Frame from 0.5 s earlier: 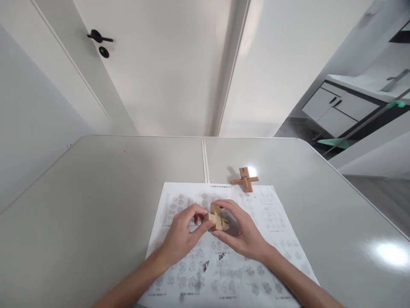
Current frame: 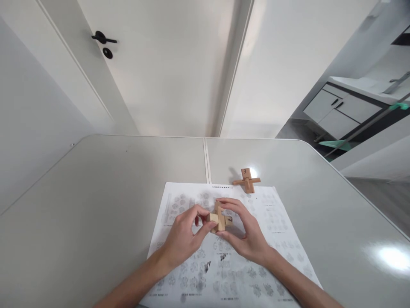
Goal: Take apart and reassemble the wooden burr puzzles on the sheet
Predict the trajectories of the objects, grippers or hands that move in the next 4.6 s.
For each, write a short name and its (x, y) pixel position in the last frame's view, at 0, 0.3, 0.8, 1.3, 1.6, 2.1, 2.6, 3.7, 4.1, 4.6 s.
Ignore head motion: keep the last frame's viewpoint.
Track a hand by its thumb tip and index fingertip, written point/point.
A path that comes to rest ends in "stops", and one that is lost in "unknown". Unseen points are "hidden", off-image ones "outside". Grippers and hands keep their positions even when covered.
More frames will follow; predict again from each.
light wooden puzzle piece with wide notch: (215, 219) (214, 219) (209, 217) (204, 209) (202, 221) (200, 218) (198, 222) stops
notched wooden puzzle piece: (227, 220) (227, 220) (227, 220) (216, 219) (216, 219) (216, 219) (210, 219) stops
notched wooden puzzle piece: (220, 216) (219, 216) (219, 218) (229, 204) (229, 209) (221, 220) (225, 213) (221, 217) (219, 218) (218, 219)
left hand: (213, 220)/(209, 220) (212, 220)/(209, 221) (209, 217)/(205, 224) (194, 201)/(195, 210) (195, 205)/(195, 214) (203, 216)/(203, 206) (209, 234)/(213, 207) (208, 230)/(217, 207) (210, 233)/(213, 200) (208, 231)/(209, 199)
right hand: (218, 231)/(220, 207) (219, 229)/(220, 211) (220, 230)/(220, 218) (226, 214)/(231, 194) (228, 221)/(226, 200) (220, 231)/(218, 210) (221, 223)/(222, 202) (219, 229)/(216, 205) (219, 232)/(212, 202) (219, 232)/(212, 203)

